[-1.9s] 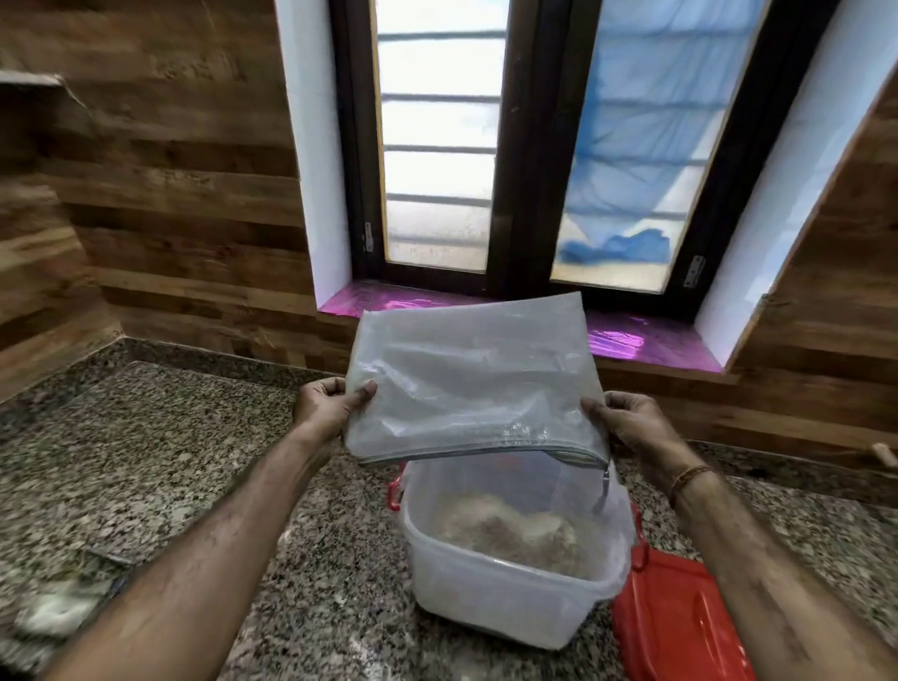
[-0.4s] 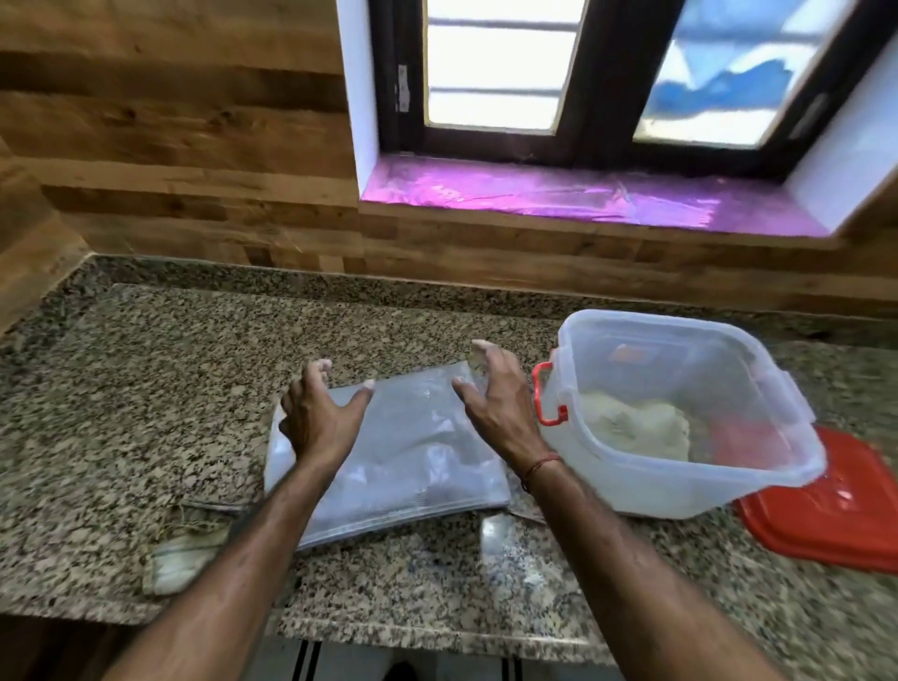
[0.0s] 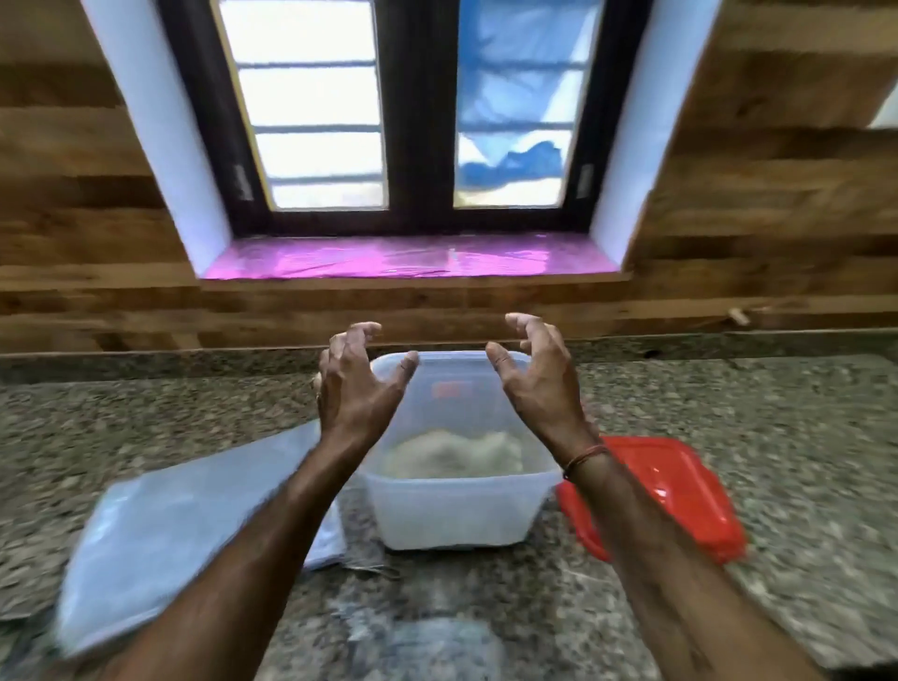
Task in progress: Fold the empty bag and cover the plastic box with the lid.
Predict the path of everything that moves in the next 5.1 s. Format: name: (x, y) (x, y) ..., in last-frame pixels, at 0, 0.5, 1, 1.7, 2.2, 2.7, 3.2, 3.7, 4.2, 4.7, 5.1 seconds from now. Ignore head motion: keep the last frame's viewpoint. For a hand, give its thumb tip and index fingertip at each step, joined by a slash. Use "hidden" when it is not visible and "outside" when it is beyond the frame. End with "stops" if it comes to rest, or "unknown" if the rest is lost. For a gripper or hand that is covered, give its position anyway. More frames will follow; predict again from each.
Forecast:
clear plastic box: (456, 452) (439, 438) (441, 444) (435, 445) (445, 447) (468, 506) (468, 506) (468, 506) (466, 516) (464, 517) (468, 419)
red plastic lid: (659, 494) (664, 492) (611, 489) (611, 491) (689, 408) (538, 364) (468, 409) (467, 411) (466, 414) (464, 410) (470, 329)
left hand: (412, 355)/(379, 333) (589, 409)/(544, 397) (586, 410)/(550, 400) (583, 409)/(548, 400) (608, 395)/(557, 398) (466, 336)/(443, 338) (402, 375)/(369, 384) (402, 382)/(353, 388) (389, 392)/(363, 390) (397, 396)/(370, 411) (423, 312)/(402, 328)
right hand: (491, 349)/(507, 322) (679, 470)/(722, 454) (635, 484)/(672, 478) (650, 483)/(668, 498) (752, 407)/(762, 409) (611, 353)/(620, 348) (535, 388)/(551, 391) (530, 385)/(576, 399) (541, 384)/(559, 407) (533, 385)/(550, 409) (525, 313)/(536, 336)

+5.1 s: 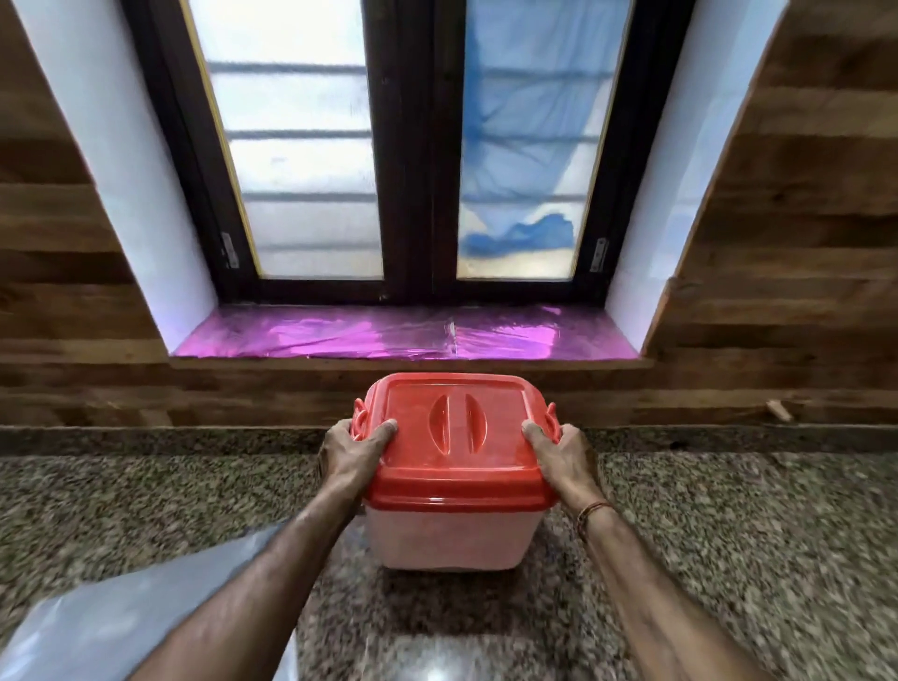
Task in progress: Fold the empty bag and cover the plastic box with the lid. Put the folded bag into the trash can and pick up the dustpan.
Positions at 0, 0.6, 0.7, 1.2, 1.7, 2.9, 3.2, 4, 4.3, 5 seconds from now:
translucent white bag: (133, 625) (133, 625) (133, 625) (133, 625) (154, 650) outside (166, 630) outside outside outside
clear plastic box: (453, 534) (452, 507) (456, 505) (469, 482) stops
red plastic lid: (456, 435) (456, 412) stops
left hand: (400, 420)/(377, 432) (400, 391)/(380, 401) (397, 390)/(363, 398) (243, 544)/(195, 532) (69, 663)/(2, 642) (83, 626)/(57, 657) (53, 589)/(34, 616) outside outside outside
right hand: (520, 421)/(535, 442) (514, 393)/(531, 413) (515, 393)/(536, 408) (299, 553)/(326, 502) (249, 619)/(250, 622) (240, 657)/outside (249, 604)/(254, 633) outside outside (233, 675)/outside

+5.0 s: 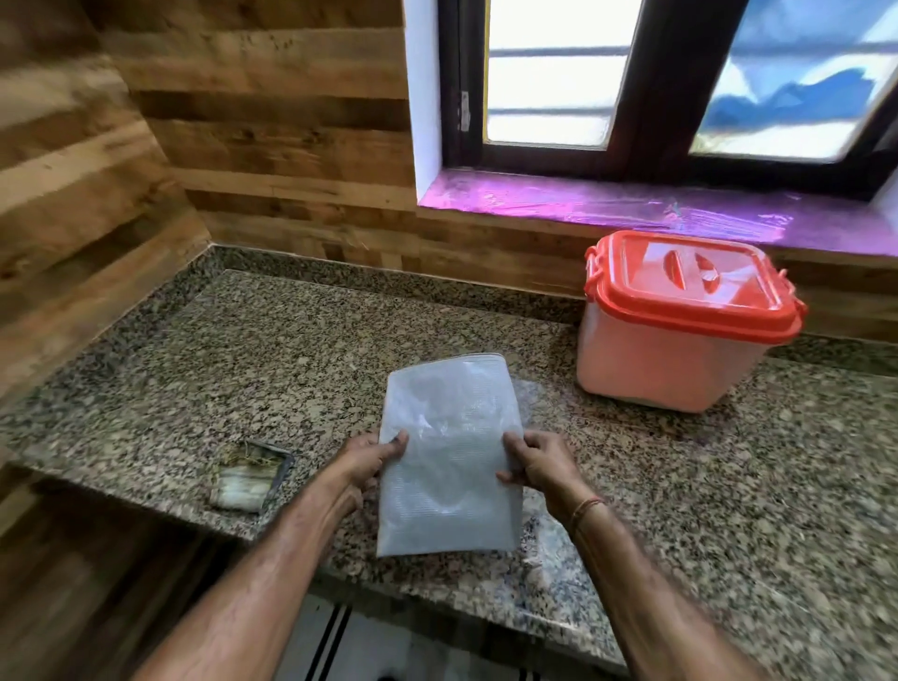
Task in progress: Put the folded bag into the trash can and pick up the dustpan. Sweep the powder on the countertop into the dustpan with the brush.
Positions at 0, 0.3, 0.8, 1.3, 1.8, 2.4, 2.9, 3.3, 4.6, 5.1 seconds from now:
translucent white bag: (450, 452) (409, 438) (244, 514) outside outside outside outside outside hidden hidden
blue dustpan: hidden outside outside outside outside outside outside outside (281, 624) (396, 492)
left hand: (412, 437)/(410, 450) (373, 439)/(361, 465) (224, 540)/(218, 534) outside outside outside outside outside outside/(58, 650) (224, 514)/(211, 490)
right hand: (503, 432)/(504, 453) (463, 423)/(478, 469) (327, 497)/(341, 512) outside outside outside outside outside outside (377, 577)/(377, 591)

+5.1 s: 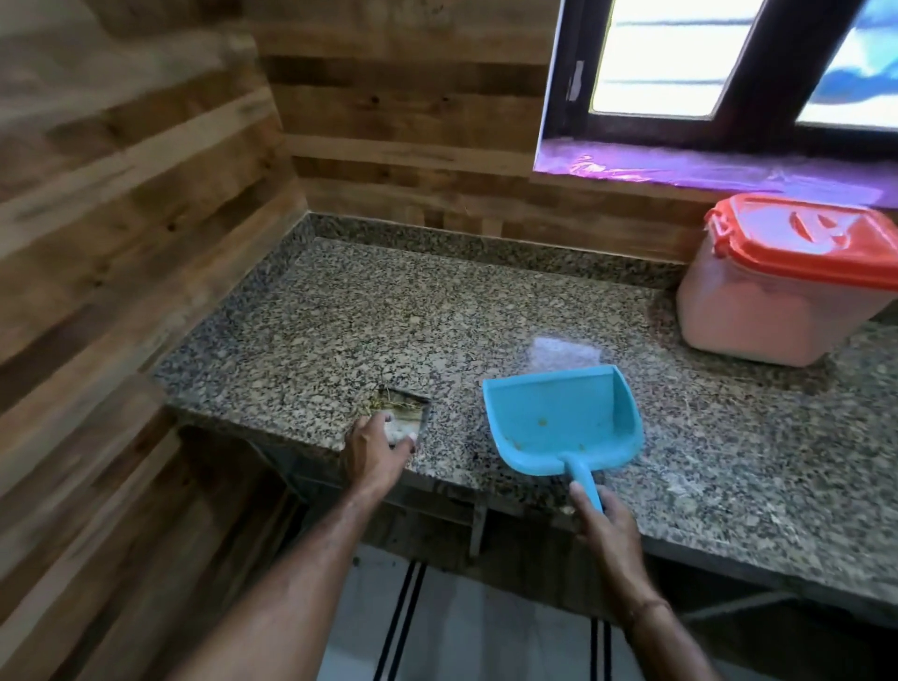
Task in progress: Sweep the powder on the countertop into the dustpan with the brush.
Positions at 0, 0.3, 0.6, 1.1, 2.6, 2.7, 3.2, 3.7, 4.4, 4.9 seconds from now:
blue dustpan: (563, 421) (546, 395) (525, 383) (502, 423) (489, 574) (491, 568) (552, 559) (618, 586) (649, 578) (686, 584)
small worn brush: (401, 417) (398, 417) (409, 407) (376, 384) (496, 445) (522, 450) (558, 467) (567, 451) (572, 465) (602, 467)
left hand: (411, 438)/(392, 420) (410, 424)/(354, 402) (409, 409)/(393, 396) (369, 405)/(367, 387) (484, 443)/(488, 434) (506, 449)/(517, 439) (556, 471)/(561, 468) (578, 459)/(576, 448) (576, 470)/(564, 448) (599, 469)/(591, 457)
right hand: (572, 487)/(568, 500) (568, 475)/(569, 497) (549, 467)/(546, 486) (532, 525)/(542, 554) (493, 671)/outside (490, 661)/(491, 678) (550, 642)/(546, 637) (614, 656)/(605, 671) (649, 643)/(641, 652) (676, 644)/(665, 643)

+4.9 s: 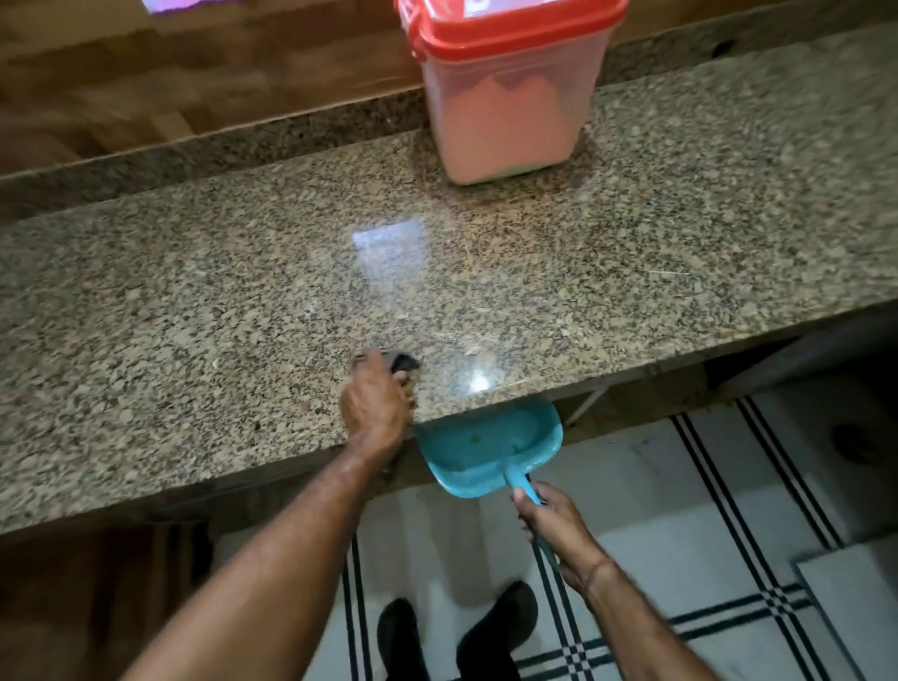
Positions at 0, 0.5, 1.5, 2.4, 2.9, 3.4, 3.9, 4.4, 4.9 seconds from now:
blue dustpan: (491, 447) (524, 433) (537, 430) (543, 427) (526, 429) (512, 437) (539, 438) (566, 456) (586, 428)
small worn brush: (397, 365) (409, 332) (411, 222) (448, 204) (385, 221) (470, 289) (544, 328) (519, 296) (553, 249)
left hand: (390, 372)/(379, 362) (402, 336)/(393, 327) (406, 225)/(403, 220) (459, 207)/(457, 207) (382, 216)/(384, 216) (480, 284)/(481, 281) (543, 325)/(548, 321) (510, 303)/(514, 290) (552, 242)/(549, 231)
right hand: (515, 492)/(507, 495) (542, 474)/(533, 469) (544, 472)/(541, 480) (549, 461)/(547, 473) (541, 468)/(539, 477) (540, 483)/(537, 492) (571, 493)/(564, 499) (617, 528)/(611, 532) (613, 483)/(608, 493)

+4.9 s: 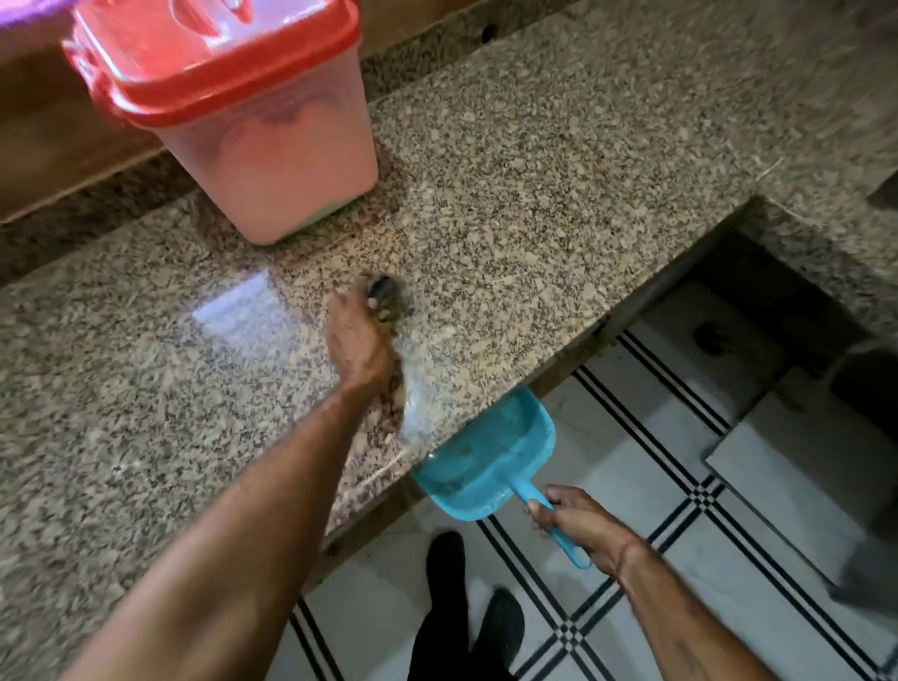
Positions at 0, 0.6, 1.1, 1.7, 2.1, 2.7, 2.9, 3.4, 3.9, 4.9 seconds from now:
blue dustpan: (487, 458) (493, 447) (496, 453) (500, 444) (502, 446) (499, 457) (491, 455) (483, 477) (485, 478) (484, 528)
small worn brush: (383, 298) (340, 231) (417, 223) (507, 229) (561, 300) (517, 350) (457, 289) (517, 309) (468, 385) (384, 403)
left hand: (377, 294)/(373, 277) (343, 241)/(350, 225) (435, 227)/(451, 229) (499, 232)/(509, 229) (555, 292)/(572, 288) (512, 340)/(524, 352) (448, 274)/(464, 279) (498, 308)/(519, 290) (455, 381)/(474, 379) (355, 415)/(361, 410)
right hand: (528, 507)/(528, 516) (524, 491)/(525, 501) (531, 504)/(532, 512) (534, 496)/(530, 501) (539, 509)/(540, 519) (535, 529)/(533, 536) (527, 526)/(526, 536) (531, 544)/(528, 545) (534, 552)/(529, 557) (556, 597)/(555, 603)

